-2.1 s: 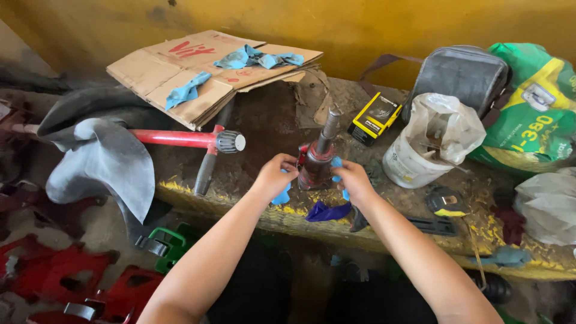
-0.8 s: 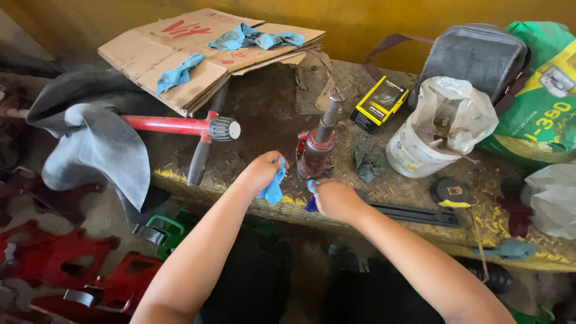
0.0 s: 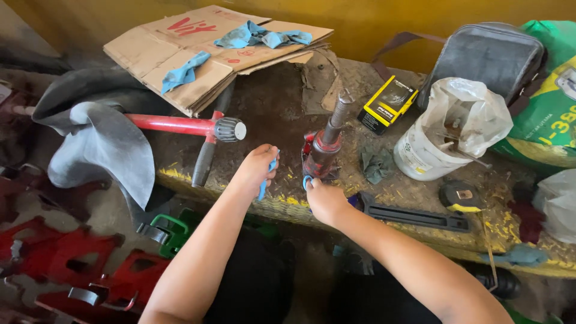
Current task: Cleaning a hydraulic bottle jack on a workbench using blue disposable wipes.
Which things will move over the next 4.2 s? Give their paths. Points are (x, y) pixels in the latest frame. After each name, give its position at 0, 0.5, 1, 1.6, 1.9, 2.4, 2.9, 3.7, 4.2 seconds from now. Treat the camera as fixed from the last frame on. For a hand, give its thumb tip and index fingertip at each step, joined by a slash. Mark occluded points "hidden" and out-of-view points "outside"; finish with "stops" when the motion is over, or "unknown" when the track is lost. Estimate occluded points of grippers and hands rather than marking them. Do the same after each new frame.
right hand: (313, 195)/(314, 186) (306, 188)/(307, 178) (316, 200)/(316, 191) (312, 194)/(314, 187) (307, 192)/(305, 178) (309, 191)/(313, 186) stops

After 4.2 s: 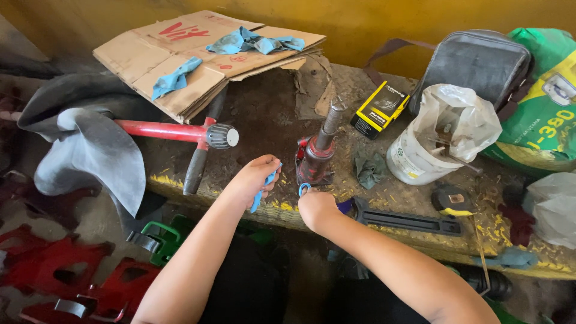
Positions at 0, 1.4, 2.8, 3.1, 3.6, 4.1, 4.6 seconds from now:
left hand: (279, 161)/(278, 170) (282, 165)/(281, 170) (286, 172)/(283, 170) (284, 170)/(285, 170) (285, 171)/(284, 173) (285, 177)/(285, 175) (286, 180)/(286, 176)

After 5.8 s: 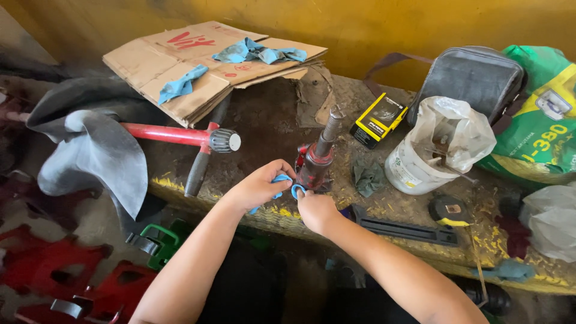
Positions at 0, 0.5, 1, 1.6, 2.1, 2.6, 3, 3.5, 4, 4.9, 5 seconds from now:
blue disposable wipe: (298, 191) (322, 201) (338, 178) (324, 190) (328, 188) stops
left hand: (290, 185)/(292, 180) (288, 184)/(289, 180) (286, 174)/(286, 174) (288, 172)/(287, 175) stops
right hand: (306, 204)/(303, 192) (334, 212)/(330, 211) (340, 191)/(342, 194) (331, 201)/(329, 199) (335, 196)/(337, 196) (336, 196)/(339, 196) (337, 196)/(335, 195) (341, 197)/(333, 193) (341, 196)/(334, 193) (344, 196)/(335, 193) (341, 195)/(330, 192)

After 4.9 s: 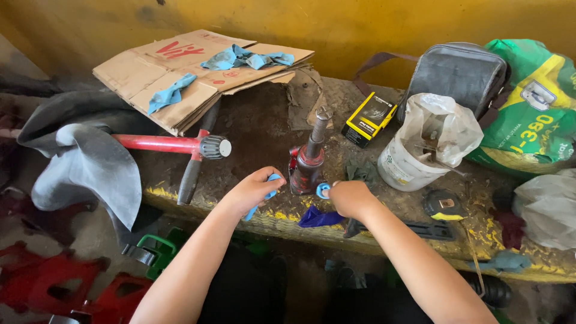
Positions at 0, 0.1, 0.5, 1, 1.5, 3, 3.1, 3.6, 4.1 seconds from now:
red hydraulic bottle jack: (310, 159) (310, 159) (311, 158) (287, 156) (275, 158) stops
blue disposable wipe: (269, 189) (269, 185) (299, 155) hidden hidden hidden hidden hidden hidden
left hand: (283, 182)/(283, 184) (283, 179)/(282, 180) (323, 171)/(297, 130) (303, 170)/(290, 152) (290, 171)/(282, 152) stops

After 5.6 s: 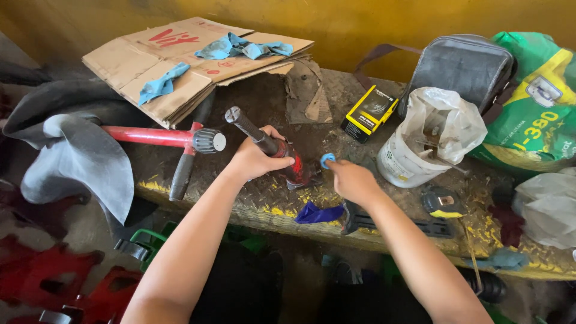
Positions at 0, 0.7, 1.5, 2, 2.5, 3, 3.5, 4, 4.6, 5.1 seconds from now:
red hydraulic bottle jack: (275, 148) (268, 149) (265, 148) (266, 147) (266, 147) (268, 148) (267, 147) (268, 149) (274, 149) (306, 153)
blue disposable wipe: hidden (242, 175) (239, 175) (240, 175) (239, 174) (241, 175) (240, 175) (242, 176) (248, 177) (295, 146)
blue disposable wipe: (328, 161) (327, 177) (334, 166) (327, 170) (328, 174) (334, 164) (334, 168) (336, 163) (338, 159) (343, 163)
left hand: (291, 164)/(282, 145) (278, 160)/(272, 141) (274, 161)/(269, 141) (275, 160)/(270, 141) (275, 160)/(271, 141) (276, 160)/(272, 142) (277, 160)/(272, 141) (278, 162)/(273, 142) (286, 162)/(280, 142) (320, 166)/(307, 151)
right hand: (338, 174)/(327, 162) (344, 191)/(328, 183) (352, 184)/(334, 171) (332, 180)/(324, 173) (340, 182)/(330, 177) (343, 172)/(335, 167) (348, 177)/(335, 172) (346, 173)/(336, 167) (347, 171)/(339, 164) (346, 173)/(341, 162)

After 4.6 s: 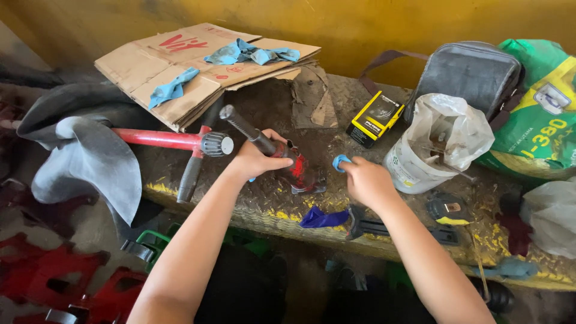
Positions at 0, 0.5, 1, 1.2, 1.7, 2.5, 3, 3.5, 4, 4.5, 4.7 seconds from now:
red hydraulic bottle jack: (278, 152) (309, 157) (320, 158) stops
blue disposable wipe: (252, 179) (298, 150) (310, 155) (288, 157) (314, 211) (299, 181) (301, 178) (298, 176) (298, 181) (302, 190) (307, 193)
blue disposable wipe: (341, 163) (346, 167) (369, 171) (373, 185) (348, 234) (337, 201) (331, 200) (323, 202) (331, 200) (334, 212) (321, 214)
left hand: (289, 165)/(284, 146) (323, 170)/(311, 155) (332, 178)/(318, 153) (311, 174)/(291, 139) (329, 228)/(338, 215) (312, 186)/(311, 183) (313, 182)/(312, 181) (312, 179)/(311, 178) (316, 199)/(311, 189) (315, 202)/(319, 192) (312, 201)/(320, 194)
right hand: (350, 175)/(342, 168) (349, 177)/(345, 166) (369, 167)/(364, 163) (374, 184)/(364, 180) (356, 233)/(344, 236) (350, 195)/(352, 196) (347, 189)/(335, 190) (342, 190)/(325, 186) (346, 191)/(338, 193) (349, 207)/(340, 208) (333, 225)/(323, 222)

